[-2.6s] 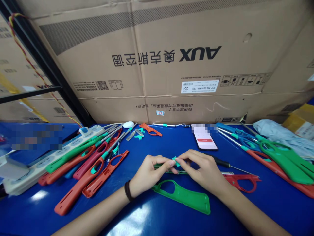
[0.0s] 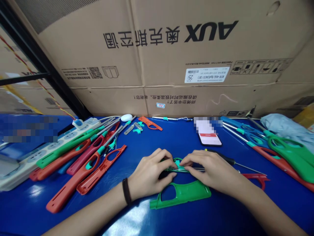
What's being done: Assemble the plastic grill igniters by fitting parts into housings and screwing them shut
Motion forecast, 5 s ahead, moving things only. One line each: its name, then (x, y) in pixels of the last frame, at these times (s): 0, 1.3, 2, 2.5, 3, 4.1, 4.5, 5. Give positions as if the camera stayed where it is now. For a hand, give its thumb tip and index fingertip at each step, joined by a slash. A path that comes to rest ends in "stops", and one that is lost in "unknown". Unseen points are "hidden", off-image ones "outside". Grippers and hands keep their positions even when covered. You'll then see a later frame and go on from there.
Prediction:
small teal plastic trigger: (179, 165) (180, 166) (183, 157) stops
right hand: (188, 166)/(182, 167) (190, 168)/(185, 169) (191, 168)/(190, 164) (196, 172)/(192, 171) (195, 173)/(192, 173) (188, 172)/(186, 173) (190, 171)/(187, 174) (191, 171)/(188, 173)

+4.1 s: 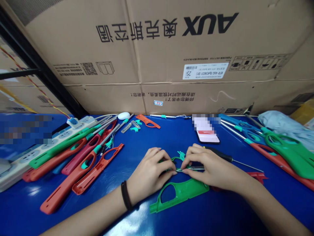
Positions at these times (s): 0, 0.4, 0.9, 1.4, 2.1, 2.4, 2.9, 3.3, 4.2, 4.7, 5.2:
small teal plastic trigger: (182, 155) (182, 155) (182, 155) (182, 155) (183, 153) (182, 153) (179, 157) (181, 151) (179, 162) stops
right hand: (185, 170)/(183, 171) (187, 169)/(184, 172) (189, 169)/(186, 171) (189, 173)/(188, 178) (190, 156)/(185, 154) (186, 155)/(180, 150) (187, 157)/(179, 155) (190, 151)/(182, 148) (187, 164)/(179, 163) stops

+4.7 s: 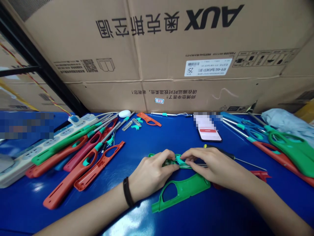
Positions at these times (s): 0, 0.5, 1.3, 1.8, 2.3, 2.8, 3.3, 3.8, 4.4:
left hand: (175, 168)/(179, 167) (174, 168)/(178, 168) (175, 169)/(179, 168) (175, 168)/(178, 170) (173, 167)/(180, 169) (170, 167)/(174, 171) stops
right hand: (189, 162)/(181, 160) (189, 163)/(180, 162) (190, 166)/(182, 166) (188, 165)/(180, 167) (191, 162)/(189, 169) (190, 164)/(187, 172) (185, 165)/(187, 177) (186, 164)/(178, 163) (187, 171)/(182, 171)

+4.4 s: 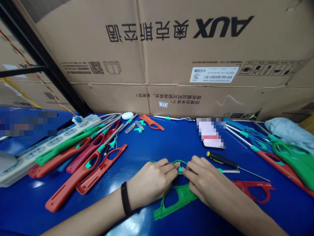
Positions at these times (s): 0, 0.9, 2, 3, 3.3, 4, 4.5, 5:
small teal plastic trigger: (180, 170) (187, 168) (177, 169) stops
green housing half with metal tube: (178, 168) (185, 171) (179, 171) (171, 170) stops
green housing cover half: (184, 195) (184, 195) (184, 195) (185, 197) (184, 184) (175, 171) (160, 151) (169, 160)
left hand: (175, 178)/(177, 177) (177, 181)/(187, 173) (161, 168)/(182, 166) outside/(173, 201) (167, 186)/(169, 187) (152, 151)/(163, 150) (160, 165)/(158, 140) (164, 167)/(171, 151)
right hand: (190, 178)/(185, 178) (197, 161)/(189, 166) (201, 155)/(191, 157) (202, 156)/(196, 162) (199, 162)/(191, 160) (175, 178)/(172, 159) (165, 148)/(175, 147) (184, 165)/(181, 155)

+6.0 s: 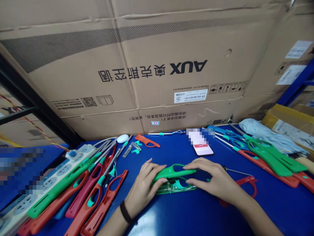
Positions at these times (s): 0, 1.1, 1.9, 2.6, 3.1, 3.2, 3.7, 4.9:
green housing cover half: (169, 172) (168, 182) (169, 188) (168, 187) (169, 184) (168, 184) (168, 183) (171, 178)
left hand: (166, 180)/(168, 168) (169, 191)/(168, 179) (165, 200)/(166, 186) (166, 200)/(165, 187) (167, 194)/(168, 180) (167, 195)/(168, 180) (166, 194)/(168, 178) (166, 185)/(168, 175)
right hand: (190, 178)/(185, 171) (190, 183)/(187, 177) (191, 191)/(189, 184) (189, 191)/(190, 188) (191, 187)/(190, 186) (191, 188)/(190, 186) (189, 186)/(191, 186) (185, 181)/(180, 174)

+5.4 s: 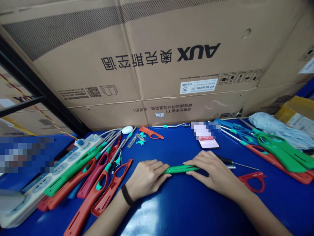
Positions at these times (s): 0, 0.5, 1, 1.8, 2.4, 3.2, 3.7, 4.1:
green housing half with metal tube: (176, 172) (175, 174) (173, 173) (176, 174) (176, 173) (175, 170) (178, 176) (171, 178)
green housing cover half: (175, 168) (174, 170) (172, 170) (174, 171) (175, 170) (174, 166) (176, 172) (168, 174)
left hand: (170, 175)/(171, 168) (174, 179)/(174, 169) (173, 178)/(173, 169) (174, 179)/(175, 170) (172, 177)/(173, 167) (171, 173)/(170, 166) (172, 176)/(175, 171) (176, 183)/(173, 170)
right hand: (189, 172)/(183, 166) (189, 173)/(185, 167) (189, 171)/(185, 169) (185, 174)/(181, 169) (187, 173)/(182, 165) (190, 170)/(187, 166) (190, 175)/(182, 171) (187, 180)/(184, 178)

